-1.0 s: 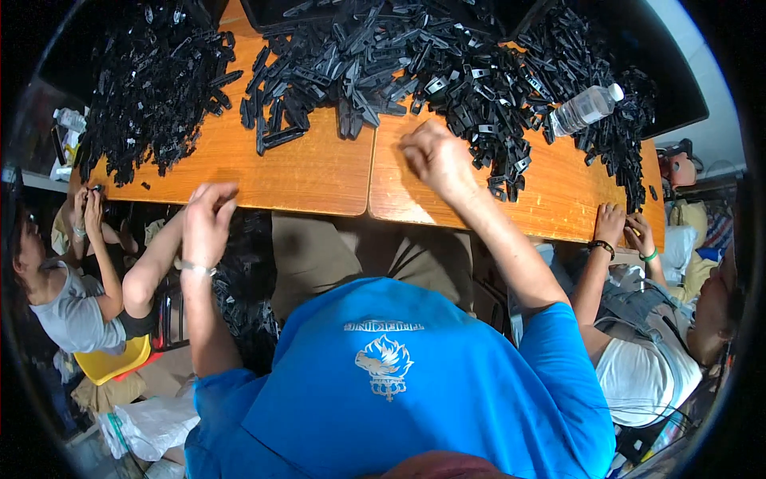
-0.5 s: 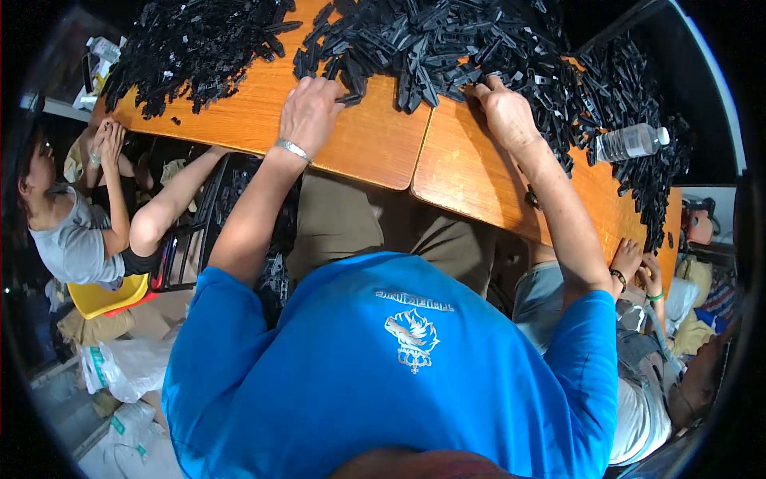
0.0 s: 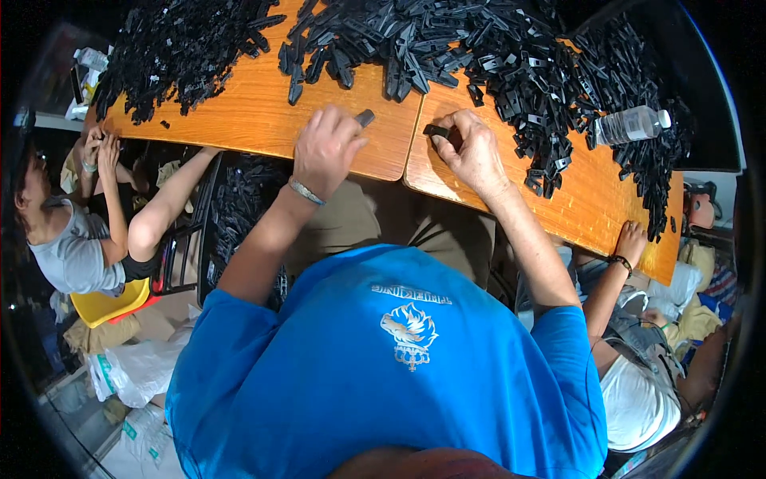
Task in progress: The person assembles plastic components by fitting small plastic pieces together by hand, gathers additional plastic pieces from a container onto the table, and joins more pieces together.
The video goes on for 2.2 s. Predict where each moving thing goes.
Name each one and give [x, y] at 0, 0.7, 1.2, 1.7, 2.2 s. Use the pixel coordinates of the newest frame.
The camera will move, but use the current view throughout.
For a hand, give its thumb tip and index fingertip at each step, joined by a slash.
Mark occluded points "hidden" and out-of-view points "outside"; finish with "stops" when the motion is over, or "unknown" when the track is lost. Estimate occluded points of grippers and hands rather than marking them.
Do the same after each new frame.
long black plastic clip piece: [360, 121] [359, 143] [358, 142] hidden hidden
small black plastic clip piece: [439, 131] [415, 132] [374, 144] hidden hidden
left hand: [358, 139]/[354, 131] [350, 150]/[351, 130] [351, 148]/[347, 140] [228, 190]/[233, 173] [392, 97]/[391, 75]
right hand: [440, 139]/[447, 127] [414, 144]/[415, 126] [379, 148]/[379, 139] [503, 172]/[507, 160] [503, 155]/[509, 139]

